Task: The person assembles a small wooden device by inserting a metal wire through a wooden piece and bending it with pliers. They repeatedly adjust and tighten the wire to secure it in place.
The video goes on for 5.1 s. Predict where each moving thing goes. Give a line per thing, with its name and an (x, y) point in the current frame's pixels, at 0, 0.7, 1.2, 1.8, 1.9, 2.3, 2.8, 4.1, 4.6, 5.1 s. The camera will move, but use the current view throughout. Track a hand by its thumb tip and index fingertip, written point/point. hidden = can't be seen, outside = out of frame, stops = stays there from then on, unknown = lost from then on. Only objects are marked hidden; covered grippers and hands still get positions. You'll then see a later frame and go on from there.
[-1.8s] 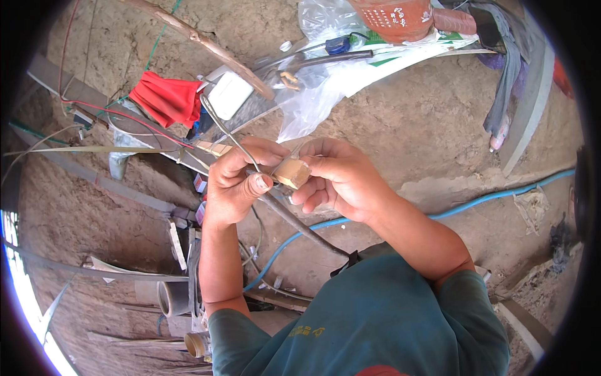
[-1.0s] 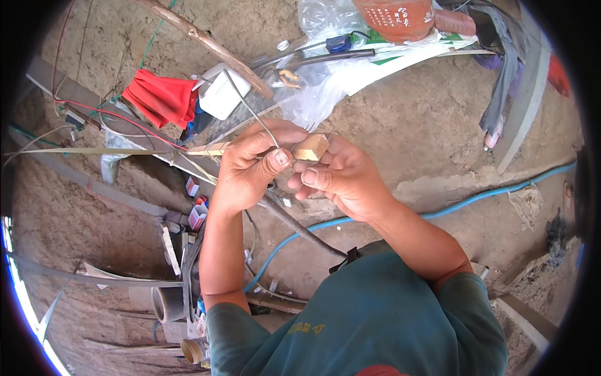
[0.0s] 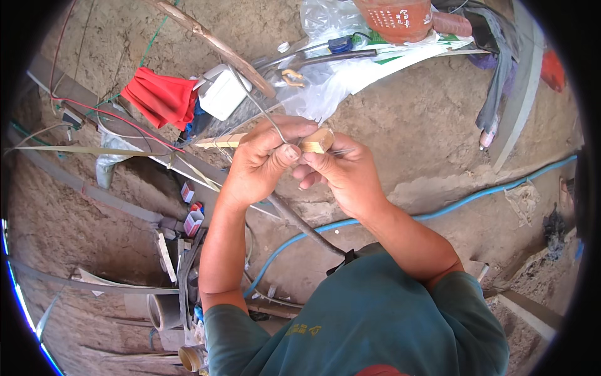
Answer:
long wooden stick with wire loop attached: (305, 144) (304, 150) (247, 142) (243, 135) (245, 133) (243, 128) (245, 130) (252, 144) (260, 126) (277, 116)
left hand: (302, 153)/(310, 129) (314, 168)/(311, 134) (321, 169)/(311, 135) (324, 165)/(311, 133) (325, 164)/(311, 135) (326, 164)/(311, 138) (334, 163)/(310, 132) (299, 169)/(330, 161) (298, 154)/(321, 124) (309, 154)/(327, 128)
right hand: (310, 149)/(302, 148) (331, 145)/(319, 152) (322, 132)/(315, 136) (327, 136)/(318, 135) (326, 136)/(318, 133) (318, 134)/(308, 126) (322, 142)/(314, 141) (335, 135)/(332, 132) (342, 123)/(334, 118) (348, 112)/(347, 110)

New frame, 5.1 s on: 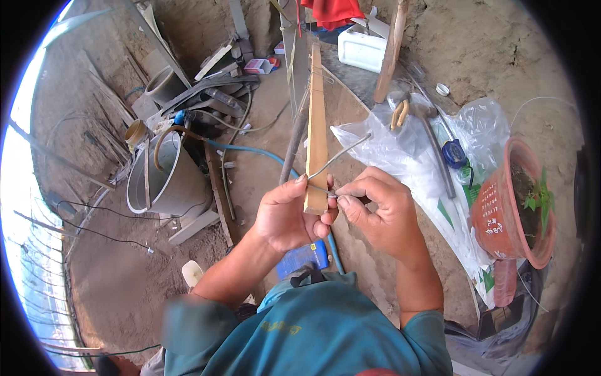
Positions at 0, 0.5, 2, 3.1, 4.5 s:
long wooden stick with wire loop attached: (317, 132) (331, 131) (290, 125) (283, 126) (296, 128)
yellow-handled pliers: (401, 111) (401, 111) (446, 108) (331, 149) (350, 166)
left hand: (294, 175)/(329, 179) (303, 178)/(336, 186) (268, 168)/(305, 170) (259, 161)/(300, 168) (271, 158)/(306, 173)
right hand: (345, 197)/(345, 195) (345, 210)/(355, 209) (445, 138)/(442, 137) (305, 185)/(307, 189) (313, 187)/(315, 190)

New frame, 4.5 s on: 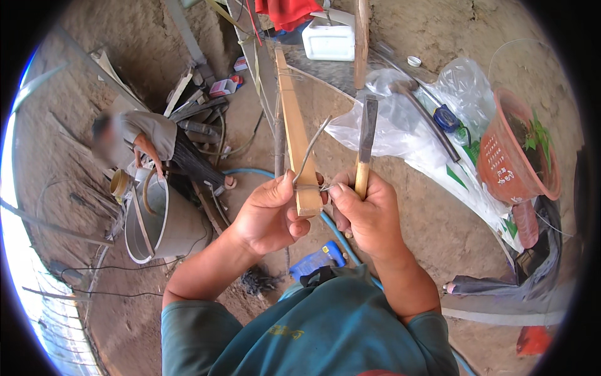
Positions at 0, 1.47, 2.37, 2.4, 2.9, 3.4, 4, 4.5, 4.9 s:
yellow-handled pliers: (364, 155) (368, 168) (365, 159) (367, 160) (380, 147) (422, 102) (410, 112) stops
left hand: (278, 169)/(317, 176) (273, 162)/(316, 180) (286, 157)/(317, 188) (286, 156)/(318, 187) (310, 158)/(327, 176) (302, 156)/(321, 177) (292, 158)/(316, 178) stops
right hand: (331, 188)/(333, 190) (325, 193)/(330, 197) (335, 185)/(338, 187) (335, 184)/(338, 187) (354, 167)/(353, 172) (412, 109)/(411, 110) (331, 207)/(337, 188) (326, 194)/(329, 184) (327, 190)/(332, 177)

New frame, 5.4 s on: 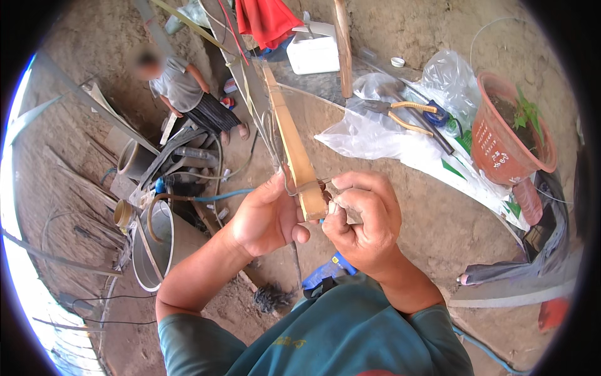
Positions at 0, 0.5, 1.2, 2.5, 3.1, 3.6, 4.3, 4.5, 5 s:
long wooden stick with wire loop attached: (292, 141) (291, 141) (281, 137) (288, 134) (291, 135) (286, 135) (289, 133) (286, 130) (279, 130)
left hand: (281, 166)/(319, 177) (273, 179)/(319, 179) (267, 180)/(310, 179) (283, 175)/(313, 171) (283, 175)/(313, 171) (285, 171)/(306, 175) (303, 197)/(283, 166) (319, 189)/(292, 158) (306, 180)/(286, 157)
right hand: (338, 201)/(344, 195) (335, 181)/(338, 174) (315, 179)/(319, 170) (326, 164)/(322, 157) (340, 180)/(330, 171) (323, 208)/(322, 175) (312, 210)/(320, 174) (309, 211)/(318, 176) (306, 207)/(311, 177)

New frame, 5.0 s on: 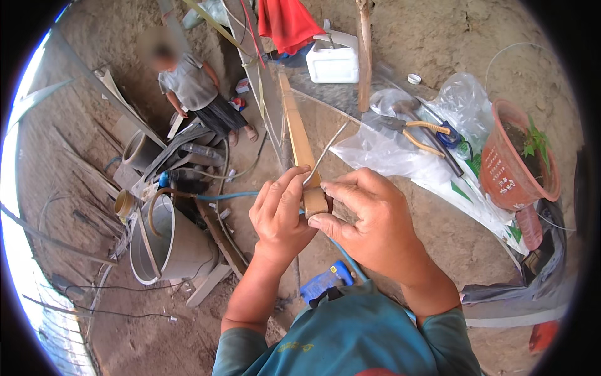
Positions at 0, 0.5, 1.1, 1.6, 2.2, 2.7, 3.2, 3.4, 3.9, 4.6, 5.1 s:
long wooden stick with wire loop attached: (300, 141) (289, 144) (274, 148) (270, 147) (265, 150) (265, 153) (252, 158) (248, 160) (249, 156) (258, 152) (259, 150)
yellow-handled pliers: (413, 131) (413, 131) (408, 129) (412, 129) (413, 118) (387, 211) (371, 204) (356, 169) (321, 150) (329, 141) (332, 144)
left hand: (320, 193)/(305, 169) (302, 191)/(284, 169) (276, 194)/(261, 175) (268, 195)/(252, 175) (273, 190)/(253, 171) (272, 190)/(253, 173) (271, 186)/(249, 168) (270, 184)/(246, 168) (279, 186)/(250, 168) (287, 184)/(262, 166) (290, 184)/(260, 163)
right hand: (320, 220)/(328, 191) (315, 211)/(316, 173) (407, 128)/(409, 116) (415, 145)/(418, 130) (417, 108)/(423, 104) (394, 209)/(382, 208) (378, 234)/(372, 208) (380, 201)/(364, 166) (368, 168)/(333, 142) (362, 145)/(348, 127) (355, 153)/(361, 125)

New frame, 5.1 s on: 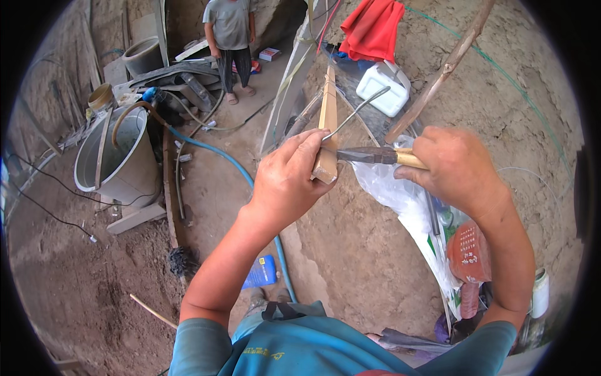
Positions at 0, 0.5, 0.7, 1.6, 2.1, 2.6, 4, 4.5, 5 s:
long wooden stick with wire loop attached: (329, 120) (328, 118) (326, 118) (326, 118) (318, 119) (320, 115) (293, 161) (278, 197) (287, 218)
yellow-handled pliers: (394, 157) (392, 165) (389, 169) (382, 192) (388, 200) (391, 206) (361, 243) (339, 275) (338, 289)
left hand: (331, 166)/(327, 132) (329, 172)/(325, 135) (317, 167)/(322, 138) (312, 168)/(337, 143) (321, 165)/(349, 144) (326, 184)/(354, 147) (301, 223)/(316, 198) (291, 268)/(308, 241) (298, 287)/(308, 257)
right hand: (406, 175)/(424, 158) (406, 191)/(421, 173) (404, 200)/(417, 179) (383, 227)/(396, 217) (387, 236)/(396, 223) (389, 241)/(400, 237) (349, 274)/(365, 261) (330, 301)/(342, 290) (333, 314)/(344, 303)

